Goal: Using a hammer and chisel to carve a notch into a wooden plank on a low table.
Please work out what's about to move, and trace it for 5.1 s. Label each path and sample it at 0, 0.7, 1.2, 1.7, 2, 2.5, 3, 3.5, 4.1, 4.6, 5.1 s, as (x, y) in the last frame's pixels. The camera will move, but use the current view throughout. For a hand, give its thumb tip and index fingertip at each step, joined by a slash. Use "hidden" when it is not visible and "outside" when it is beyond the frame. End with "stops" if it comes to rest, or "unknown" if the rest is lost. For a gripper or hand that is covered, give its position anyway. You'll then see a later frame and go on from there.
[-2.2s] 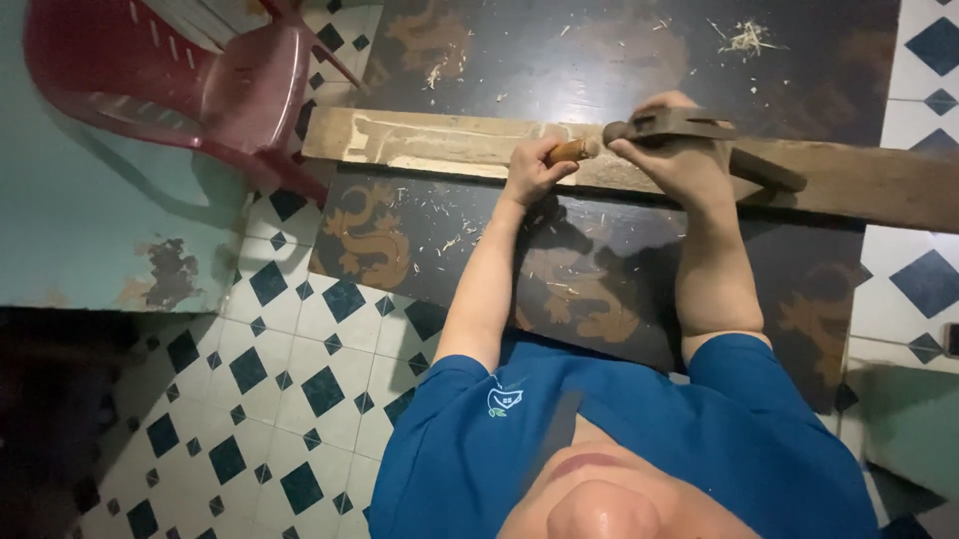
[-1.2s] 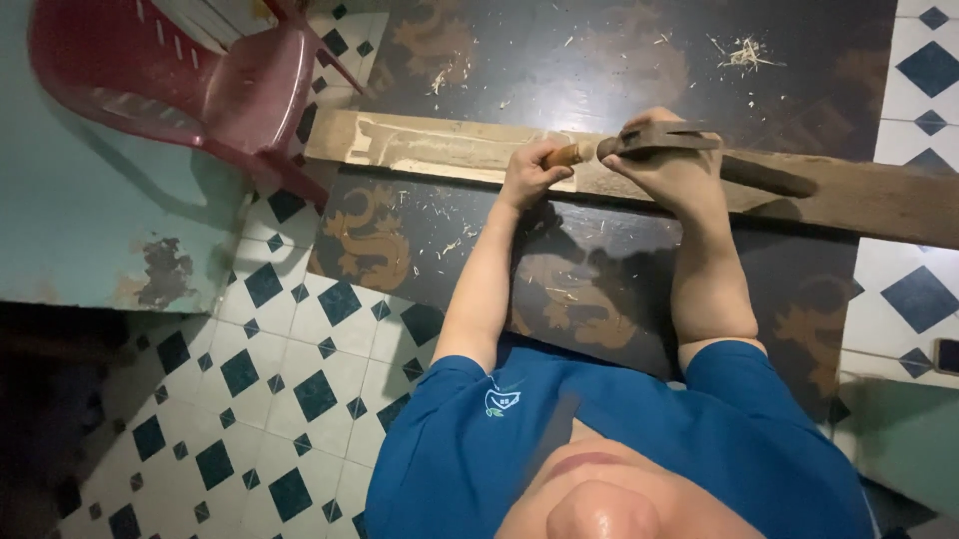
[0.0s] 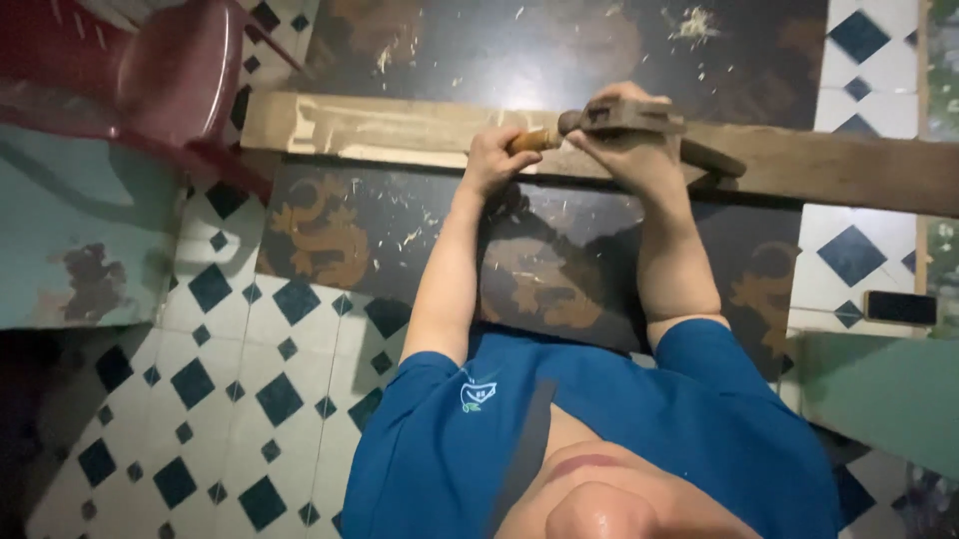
claw hammer with dark handle: (629, 120) (630, 120) (613, 126) (619, 124) (617, 121) (612, 125) (613, 133) (617, 132) (617, 135) (607, 133) (617, 135)
right hand: (564, 134)/(595, 103) (562, 132)/(590, 105) (549, 143)/(573, 119) (555, 134)/(580, 113) (554, 135)/(577, 115) (551, 140)/(572, 122) (550, 145)/(572, 124) (551, 142)/(574, 123) (553, 142)/(577, 124) (544, 148)/(564, 131) (549, 142)/(576, 118)

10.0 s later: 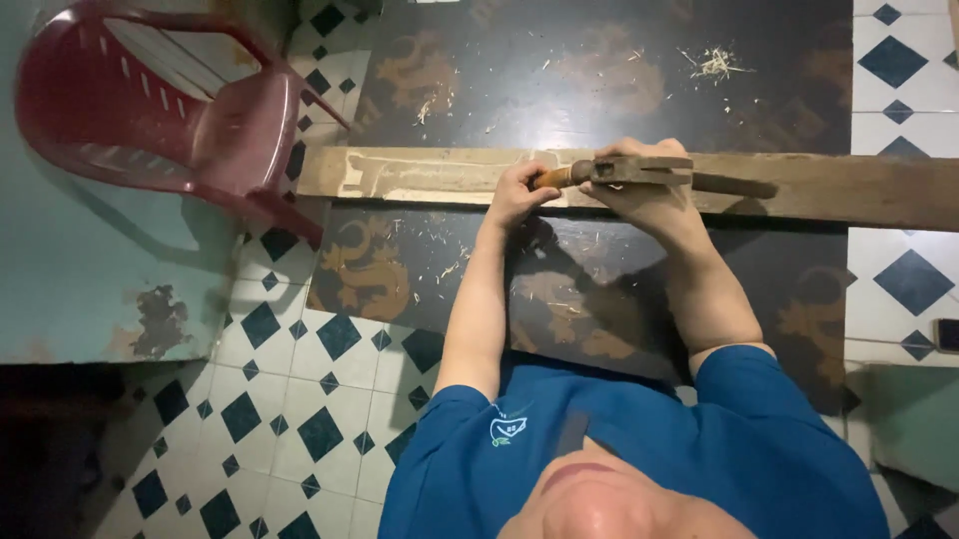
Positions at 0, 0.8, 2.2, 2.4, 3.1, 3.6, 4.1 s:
claw hammer with dark handle: (638, 171) (638, 167) (637, 167) (650, 162) (645, 164) (655, 161) (646, 163)
left hand: (564, 191)/(553, 180) (560, 184)/(552, 175) (562, 189)/(551, 184) (563, 190)/(546, 188) (566, 191)/(553, 186) (569, 180)/(572, 159) (580, 185)/(573, 169)
right hand: (584, 178)/(595, 154) (585, 187)/(595, 162) (582, 181)/(599, 164) (589, 179)/(608, 155) (584, 170)/(603, 151) (596, 175)/(615, 152) (588, 170)/(604, 157)

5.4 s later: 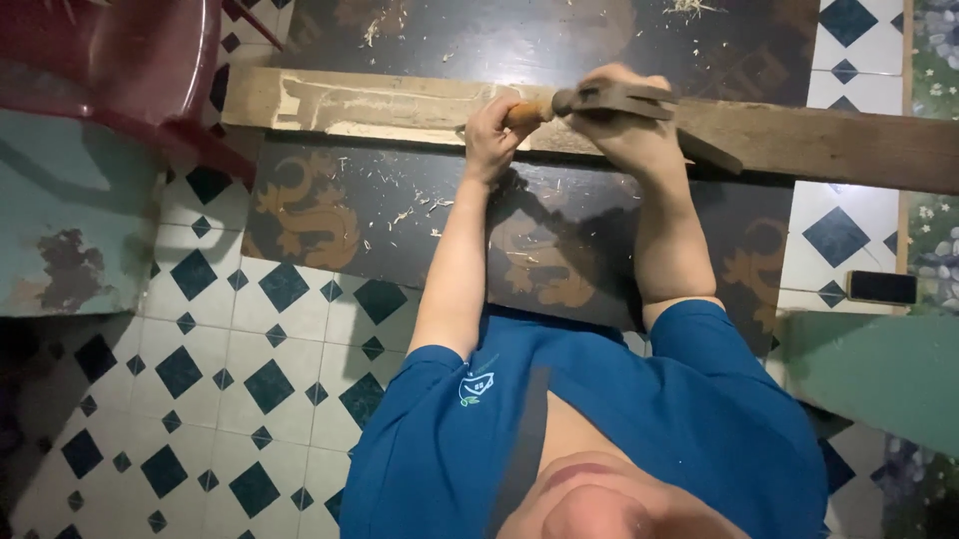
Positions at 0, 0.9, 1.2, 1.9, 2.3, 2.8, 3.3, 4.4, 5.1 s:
claw hammer with dark handle: (620, 99) (611, 109) (604, 117) (612, 116) (609, 116) (613, 117) (608, 115) (621, 117) (576, 131)
chisel with orange wooden handle: (517, 115) (508, 114) (510, 118) (514, 122) (514, 124) (515, 122) (517, 123) (506, 134) (479, 122)
left hand: (538, 120)/(526, 110) (527, 118)/(521, 104) (533, 125)/(523, 115) (534, 128)/(524, 117) (536, 130)/(526, 122) (537, 129)/(527, 121) (536, 128)/(528, 120) (513, 139)/(514, 136) (496, 128)/(495, 115)
right hand: (565, 110)/(578, 87) (548, 120)/(568, 90) (550, 131)/(557, 103) (548, 127)/(568, 96) (552, 127)/(562, 100) (551, 130)/(563, 102) (554, 127)/(560, 102) (557, 128)/(572, 98) (520, 139)/(527, 113)

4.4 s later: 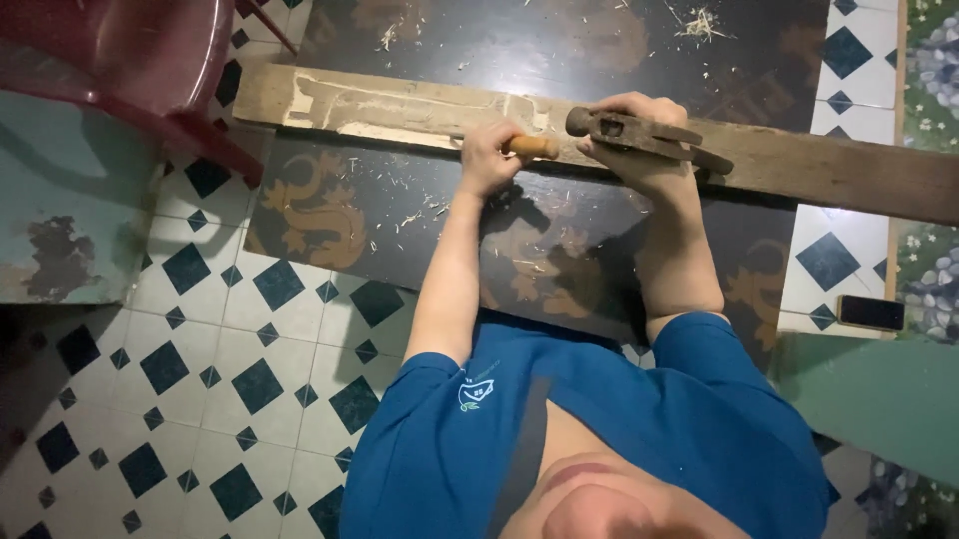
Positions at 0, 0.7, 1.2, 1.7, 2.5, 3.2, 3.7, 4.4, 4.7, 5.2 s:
claw hammer with dark handle: (638, 133) (593, 144) (601, 143) (618, 147) (623, 157) (637, 141) (633, 137) (653, 151) (658, 146) (661, 144)
chisel with orange wooden handle: (518, 144) (493, 131) (493, 134) (497, 139) (529, 151) (532, 135) stops
left hand: (525, 149)/(526, 146) (510, 138)/(509, 125) (518, 138)/(507, 130) (520, 138)/(513, 141) (550, 152)/(538, 152) (553, 135)/(536, 142) (549, 143)/(545, 144) (560, 140)/(549, 144) stops
right hand: (575, 141)/(591, 113) (536, 150)/(546, 125) (548, 148)/(560, 117) (564, 164)/(574, 125) (571, 162)/(568, 132) (579, 157)/(584, 117) (576, 148)/(581, 114) (597, 176)/(593, 137) (603, 168)/(601, 126) (603, 164)/(602, 127)

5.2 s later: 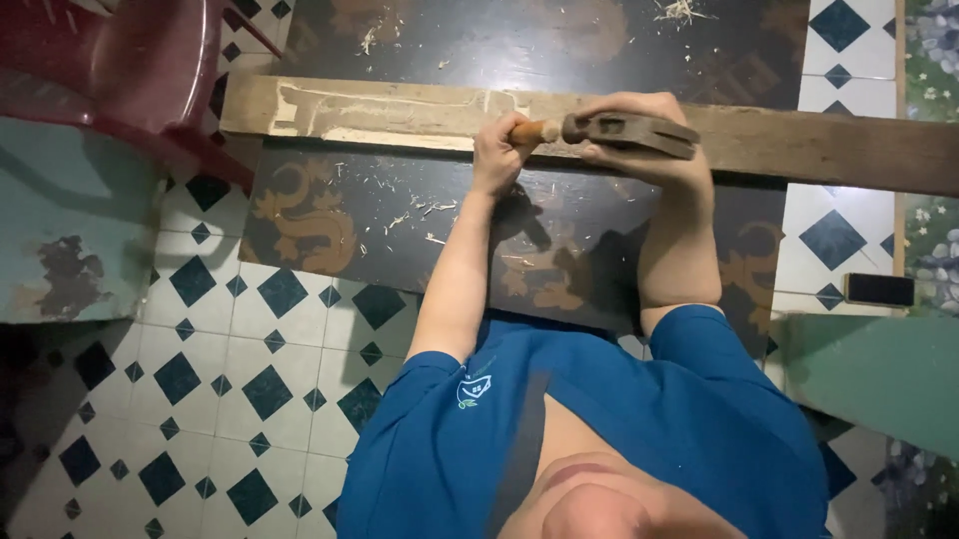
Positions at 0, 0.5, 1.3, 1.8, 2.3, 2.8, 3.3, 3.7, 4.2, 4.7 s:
claw hammer with dark handle: (635, 130) (619, 137) (614, 141) (630, 143) (619, 142) (617, 143) (619, 149) (623, 139) (623, 142) (619, 149)
right hand: (579, 155)/(576, 117) (563, 163)/(560, 127) (558, 167)/(557, 126) (576, 171)/(568, 127) (565, 164)/(559, 130) (561, 166)/(556, 136) (563, 175)/(551, 145) (570, 161)/(562, 131) (571, 171)/(561, 138) (567, 178)/(555, 146)

